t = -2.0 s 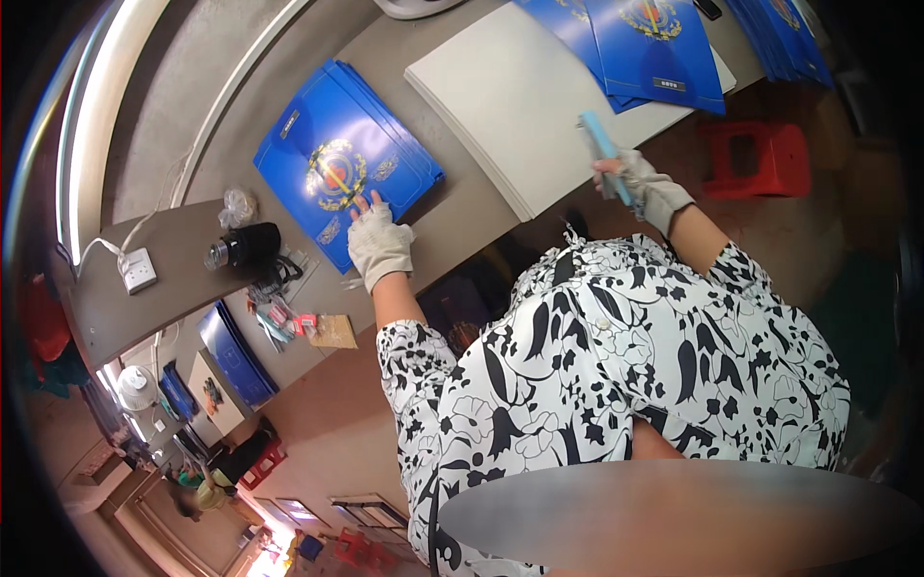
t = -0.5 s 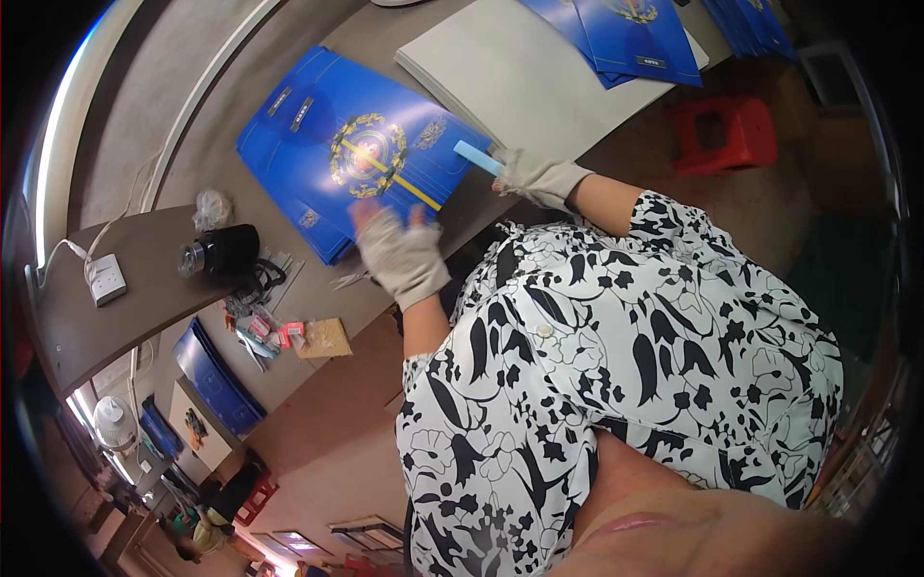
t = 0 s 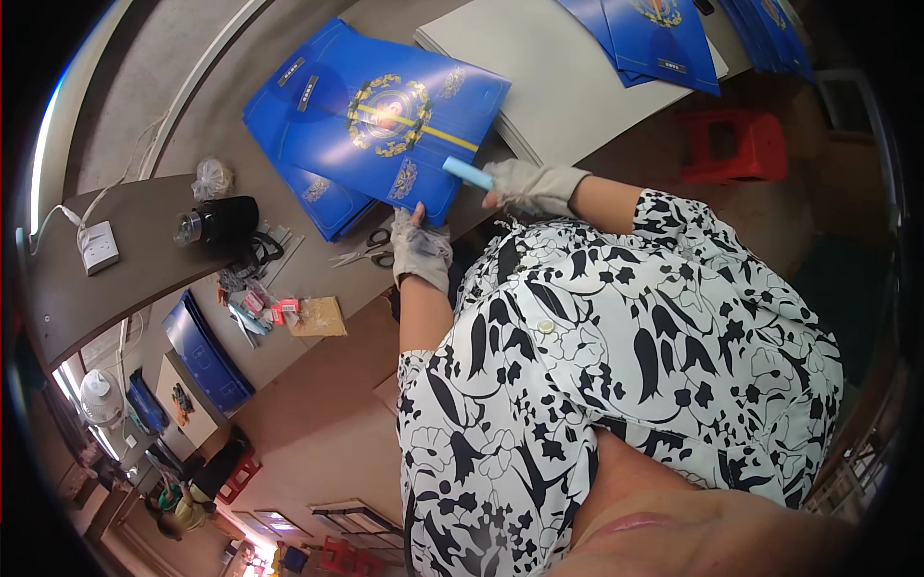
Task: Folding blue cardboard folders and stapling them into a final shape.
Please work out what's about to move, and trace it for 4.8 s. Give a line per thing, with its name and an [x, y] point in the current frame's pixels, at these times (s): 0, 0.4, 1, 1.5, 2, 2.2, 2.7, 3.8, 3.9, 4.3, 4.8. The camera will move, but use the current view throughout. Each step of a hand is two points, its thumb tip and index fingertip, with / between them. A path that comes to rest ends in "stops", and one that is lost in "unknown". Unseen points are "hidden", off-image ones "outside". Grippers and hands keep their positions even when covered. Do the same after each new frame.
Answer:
light blue stapler: [474, 176] [482, 193] [565, 140] [560, 102] [490, 152] [484, 149] [491, 124] [480, 177] [481, 175] [488, 177] [598, 136]
blue cardboard folder with gold emblem: [387, 117] [399, 112] [430, 98] [373, 115] [350, 124] [353, 119] [362, 109] [401, 84] [402, 82] [402, 84] [511, 46]
left hand: [417, 203]/[405, 189] [375, 209]/[370, 205] [319, 129]/[319, 136] [345, 215]/[343, 213] [425, 179]/[432, 177] [431, 176]/[439, 174] [382, 217]/[387, 217] [425, 172]/[425, 177] [428, 168]/[428, 175] [440, 157]/[430, 155] [518, 125]/[499, 117]
right hand: [484, 198]/[483, 188] [496, 216]/[495, 200] [551, 149]/[548, 153] [539, 109]/[537, 111] [501, 173]/[500, 169] [492, 167]/[493, 160] [496, 150]/[501, 140] [489, 206]/[491, 192] [490, 206]/[492, 190] [497, 201]/[501, 188] [587, 128]/[587, 137]

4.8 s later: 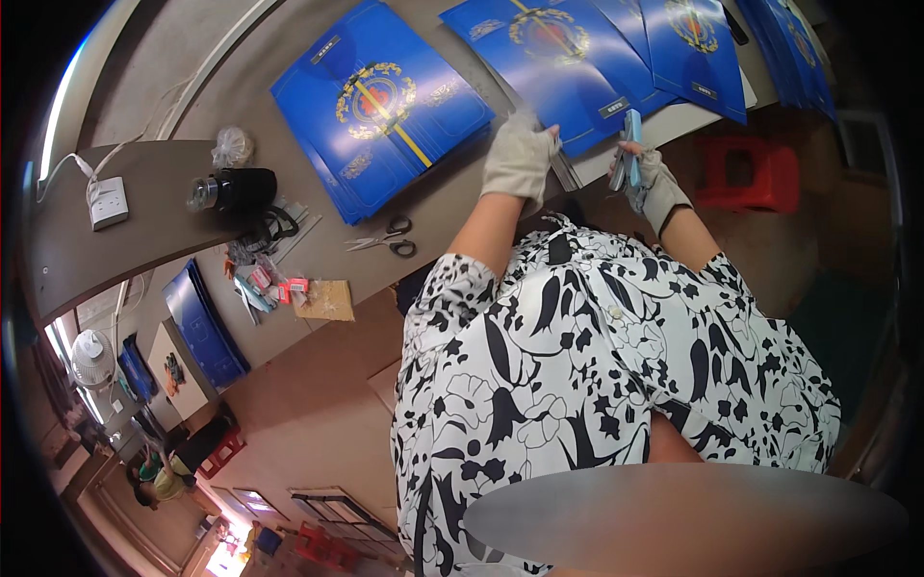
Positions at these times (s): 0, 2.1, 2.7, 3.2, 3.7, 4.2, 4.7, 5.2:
light blue stapler: [630, 150] [494, 198] [559, 187] [564, 150] [522, 171] [534, 153] [500, 185] [595, 165]
blue cardboard folder with gold emblem: [557, 49] [615, 40] stops
blue cardboard folder with gold emblem: [375, 104] [436, 106] [436, 120] [371, 112] [405, 100] [412, 96] [445, 75] [505, 52]
left hand: [556, 130]/[536, 120] [457, 209]/[442, 196] [332, 127]/[312, 127] [326, 215]/[332, 207] [451, 187]/[460, 184] [390, 222]/[400, 220] [468, 192]/[463, 186] [519, 148]/[503, 142]
right hand: [620, 141]/[617, 150] [506, 224]/[509, 205] [560, 213]/[551, 202] [549, 164]/[550, 150] [524, 204]/[532, 180] [532, 176]/[537, 169] [508, 219]/[513, 200] [584, 172]/[583, 178]

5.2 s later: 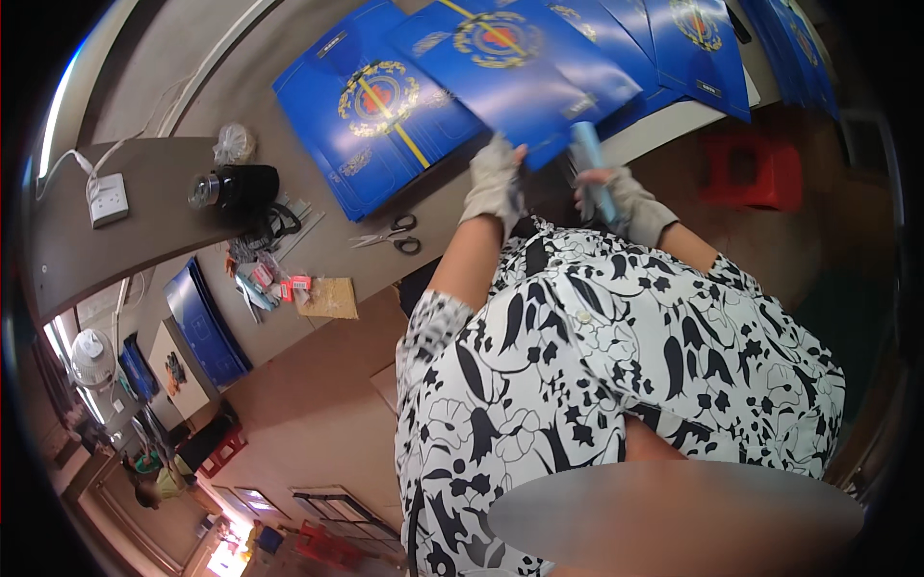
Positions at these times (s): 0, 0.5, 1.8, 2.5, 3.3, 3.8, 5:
light blue stapler: [592, 166] [590, 179] [528, 149] [485, 194] [550, 171] [511, 179] [482, 191]
blue cardboard folder with gold emblem: [508, 52] [595, 46] stops
blue cardboard folder with gold emblem: [375, 101] [390, 97] [428, 99] [435, 94] [414, 151] [364, 120] [430, 77]
left hand: [518, 147]/[503, 140] [422, 182]/[409, 138] [458, 184]/[436, 151] [453, 209]/[438, 203] [311, 183]/[301, 184] [407, 200]/[411, 204] [453, 204]/[444, 200]
right hand: [580, 172]/[580, 178] [580, 190]/[580, 193] [535, 160]/[531, 159] [493, 226]/[501, 211] [548, 192]/[544, 187] [516, 207]/[522, 188] [493, 221]/[498, 204]

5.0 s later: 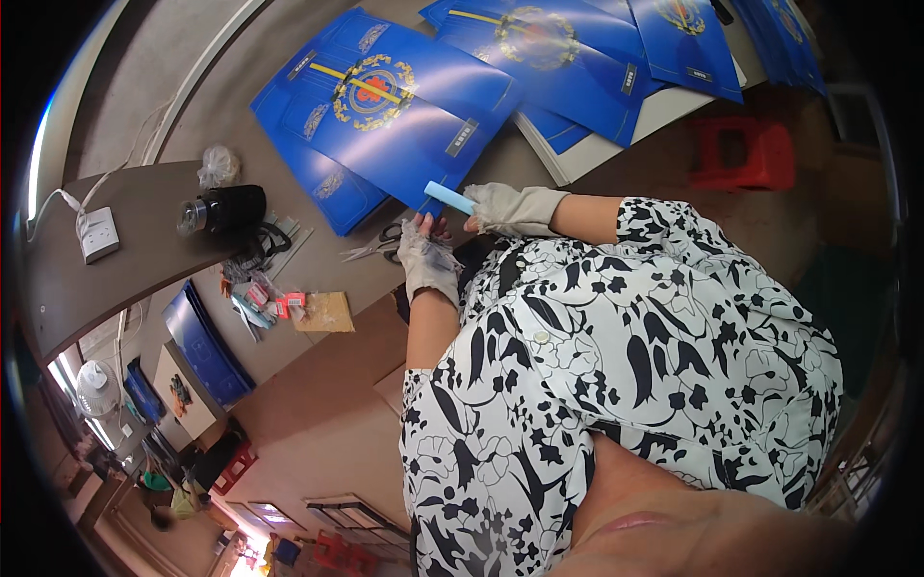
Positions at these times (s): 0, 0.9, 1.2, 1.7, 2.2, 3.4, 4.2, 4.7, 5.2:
light blue stapler: [453, 201] [614, 138] [585, 167] [493, 173] [491, 151] [527, 180] [508, 171] [485, 188] [482, 179]
blue cardboard folder with gold emblem: [384, 100] [545, 32] [609, 24] stops
blue cardboard folder with gold emblem: [312, 156] [312, 156] [354, 141] [373, 145] [378, 136] [399, 136] [355, 134] [335, 153] [357, 133]
left hand: [427, 216]/[418, 212] [467, 152]/[453, 126] [417, 215]/[399, 174] [452, 209]/[435, 177] [404, 236]/[390, 225] [298, 226]/[295, 201] [371, 250]/[375, 247] [439, 186]/[446, 191] [455, 188]/[459, 193]
right hand: [467, 228]/[471, 210] [609, 125]/[603, 139] [577, 181]/[578, 177] [503, 201]/[510, 185] [494, 186]/[501, 171] [522, 202]/[521, 191] [515, 187]/[515, 171] [494, 214]/[499, 192] [494, 197]/[493, 191]

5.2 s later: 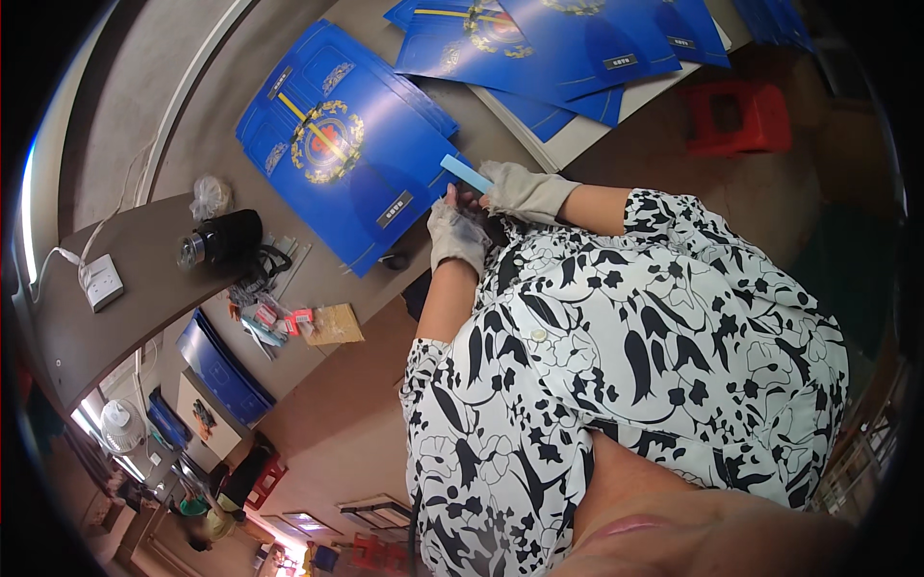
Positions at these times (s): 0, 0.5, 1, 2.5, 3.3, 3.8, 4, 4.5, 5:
light blue stapler: [471, 176] [483, 165] [451, 193] [556, 156] [485, 162] [477, 157] [453, 206] [469, 198] [497, 180]
blue cardboard folder with gold emblem: [338, 149] [347, 143] [340, 130] [567, 29] stops
blue cardboard folder with gold emblem: [289, 95] [289, 95] [289, 95] [338, 139] [364, 148] [365, 143] [368, 140] [373, 139] [349, 130]
left hand: [445, 188]/[450, 192] [360, 253]/[358, 256] [404, 215]/[402, 211] [399, 202]/[376, 162] [441, 207]/[425, 179] [386, 244]/[359, 239] [402, 241]/[372, 241] [389, 234]/[402, 229] [400, 222]/[390, 214]
right hand: [485, 193]/[483, 186] [491, 184]/[488, 169] [468, 221]/[469, 201] [551, 175]/[553, 160] [493, 182]/[499, 178] [484, 187]/[487, 174] [469, 230]/[468, 210] [482, 230]/[483, 208] [508, 207]/[514, 189]

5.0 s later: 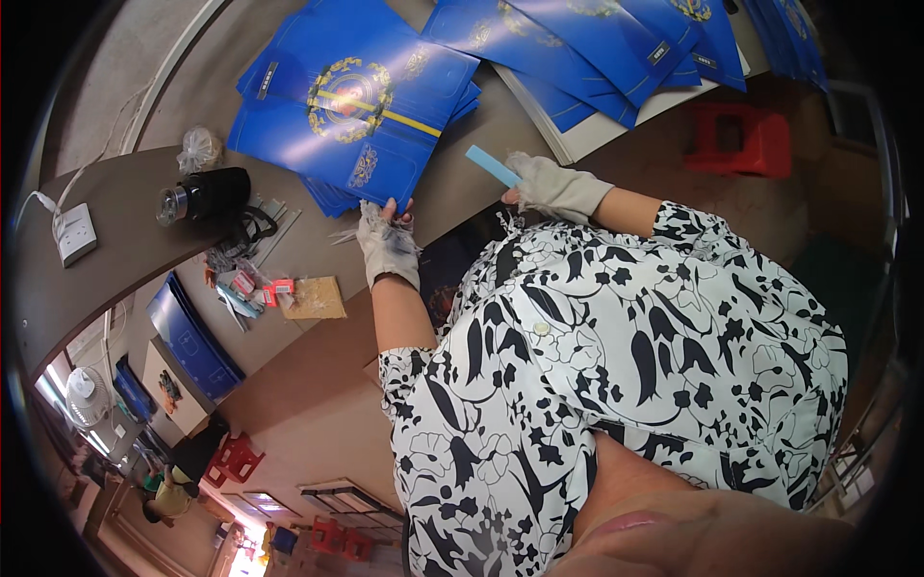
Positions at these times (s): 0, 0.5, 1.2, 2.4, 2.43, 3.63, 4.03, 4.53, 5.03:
light blue stapler: [495, 167] [472, 172] [473, 150] hidden hidden [457, 178] [471, 175] [454, 174] [443, 169]
blue cardboard folder with gold emblem: [349, 101] [347, 106] [340, 95] [353, 82] [354, 81] [352, 86] [347, 88] [350, 88] [366, 80]
left hand: [392, 202]/[381, 193] [402, 204]/[386, 192] [399, 197]/[335, 187] [412, 193]/[402, 162] [412, 194]/[404, 162] [386, 195]/[383, 190] [389, 191]/[383, 186] [398, 191]/[392, 185] [412, 183]/[406, 178]
right hand: [504, 196]/[512, 179] [484, 203]/[492, 182] [484, 181]/[487, 153] [430, 116]/[429, 138] [431, 117]/[429, 136] [434, 134]/[436, 147] [502, 189]/[501, 158] [479, 202]/[471, 194] [462, 195]/[460, 178]

